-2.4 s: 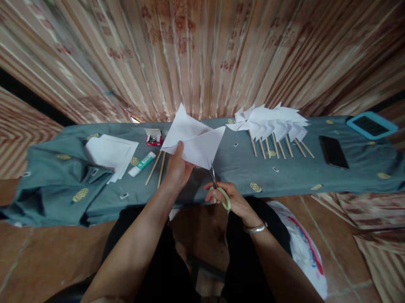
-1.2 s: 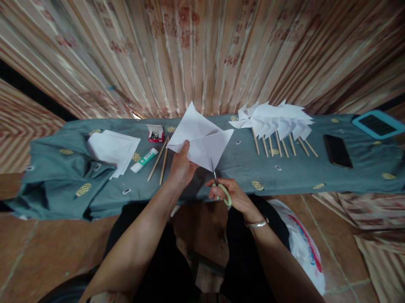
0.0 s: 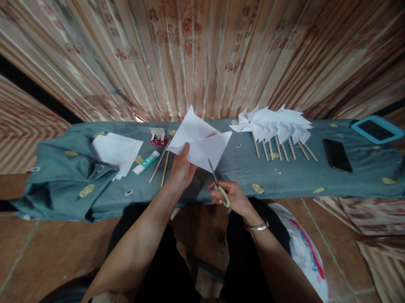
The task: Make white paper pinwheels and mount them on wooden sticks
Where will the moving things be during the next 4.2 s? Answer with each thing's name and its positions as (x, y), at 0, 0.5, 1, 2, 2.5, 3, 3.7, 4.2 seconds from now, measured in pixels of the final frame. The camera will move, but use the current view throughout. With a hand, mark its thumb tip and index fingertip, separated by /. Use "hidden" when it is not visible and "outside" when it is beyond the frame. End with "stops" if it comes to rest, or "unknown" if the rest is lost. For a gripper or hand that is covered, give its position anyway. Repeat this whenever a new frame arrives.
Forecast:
white paper square with diagonal slits: (199, 141) (203, 145) (205, 147) (206, 148) stops
left hand: (189, 143)/(191, 136) (192, 146)/(197, 143) (195, 147)/(198, 144) (196, 150)/(200, 148) (196, 150)/(200, 150) (196, 150)/(201, 150) (198, 149)/(201, 150) (199, 149)/(202, 151)

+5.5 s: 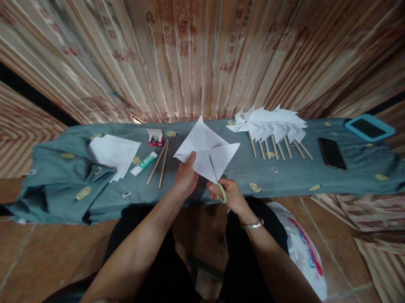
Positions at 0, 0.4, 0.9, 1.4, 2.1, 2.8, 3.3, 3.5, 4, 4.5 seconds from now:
white paper square with diagonal slits: (206, 150) (206, 150) (197, 146) (197, 161) (195, 165) stops
green-handled scissors: (218, 182) (217, 183) (217, 189) (244, 188) (238, 162) (236, 160) (238, 159) (237, 159) (232, 162) (227, 166)
left hand: (197, 150)/(200, 152) (197, 150)/(199, 152) (188, 147)/(191, 145) (192, 161)/(194, 159) (173, 176)/(169, 165) (201, 182)/(204, 173) stops
right hand: (206, 188)/(208, 189) (206, 188)/(209, 190) (207, 199)/(212, 197) (242, 191)/(247, 181) (242, 165)/(247, 160) (234, 164)/(243, 162) (239, 165)/(249, 159) (239, 165)/(248, 163) (237, 169)/(242, 167) (202, 160)/(211, 143)

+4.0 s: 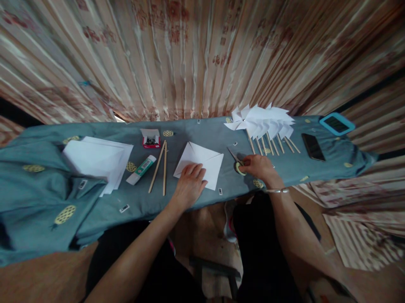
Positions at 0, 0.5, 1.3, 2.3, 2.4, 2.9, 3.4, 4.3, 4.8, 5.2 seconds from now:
green and white glue stick: (143, 168) (143, 168) (143, 168) (143, 168) (143, 168) (143, 168) (143, 168) (143, 166) (197, 169) (215, 156)
white glue cap: (132, 180) (132, 180) (132, 180) (132, 180) (132, 180) (132, 180) (132, 180) (131, 177) (183, 177) (141, 167)
left hand: (206, 182)/(208, 173) (206, 182)/(206, 172) (206, 182)/(206, 172) (206, 182)/(207, 171) (205, 182)/(207, 170) (206, 180)/(206, 171) (193, 176)/(195, 168) (136, 176)/(137, 171) (189, 185)/(186, 171) (145, 170)/(143, 161)
right hand: (239, 168)/(243, 165) (205, 161)/(213, 143) (215, 156)/(220, 139) (230, 150)/(225, 143) (223, 155)/(218, 152) (207, 153)/(203, 153) (186, 145)/(179, 143) (195, 168)/(191, 167) (202, 168)/(200, 166) (218, 150)/(215, 155)

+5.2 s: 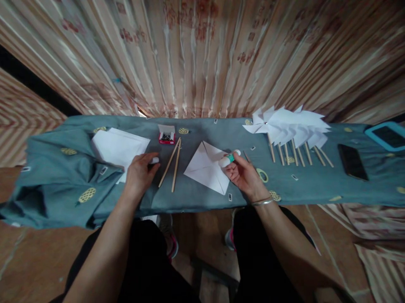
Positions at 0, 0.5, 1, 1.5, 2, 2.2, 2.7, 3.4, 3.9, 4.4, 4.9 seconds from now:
green and white glue stick: (230, 158) (234, 157) (232, 154) (225, 154) (223, 153) (222, 153) (223, 154) (224, 157) (223, 158) (223, 159) (220, 158)
left hand: (158, 163)/(158, 155) (160, 161)/(156, 146) (217, 187)/(220, 173) stops
right hand: (233, 152)/(229, 157) (236, 152)/(236, 156) (235, 148)/(234, 154) (217, 154)/(222, 157) unknown

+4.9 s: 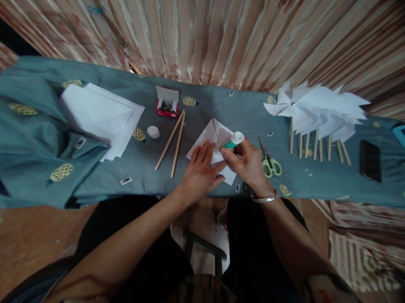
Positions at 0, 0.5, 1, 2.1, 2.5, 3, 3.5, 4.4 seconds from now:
green and white glue stick: (232, 142) (229, 140) (233, 138) (236, 141) (250, 141) (252, 142) (238, 145) (229, 158)
white glue cap: (153, 132) (153, 132) (153, 132) (153, 132) (153, 132) (153, 132) (165, 131) (206, 157)
left hand: (221, 178)/(227, 161) (221, 177)/(227, 162) (222, 178)/(227, 162) (223, 178)/(227, 163) (223, 179)/(228, 160) (170, 143)/(161, 116) (168, 136)/(165, 125) (209, 166)/(205, 148)
right hand: (221, 150)/(227, 148) (220, 147)/(226, 145) (222, 144)/(228, 142) (225, 148)/(231, 147) (256, 134)/(254, 139) (261, 139)/(255, 139) (245, 148)/(242, 142) (242, 152)/(231, 155)

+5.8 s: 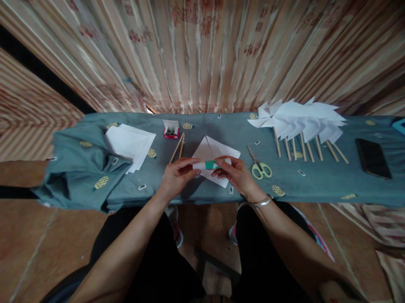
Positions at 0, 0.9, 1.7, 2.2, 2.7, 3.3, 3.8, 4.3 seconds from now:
green and white glue stick: (212, 165) (159, 158) stops
white glue cap: (197, 166) (148, 165) stops
left hand: (202, 172)/(200, 162) (154, 163)/(151, 157) (210, 177)/(210, 175) (210, 172)/(211, 173) stops
right hand: (217, 161)/(215, 161) (228, 172)/(222, 169) (231, 175)/(222, 169) (223, 170)/(223, 169) (217, 165)/(218, 165) (216, 164)/(217, 165) (217, 164)/(216, 165) (217, 165)/(210, 162)

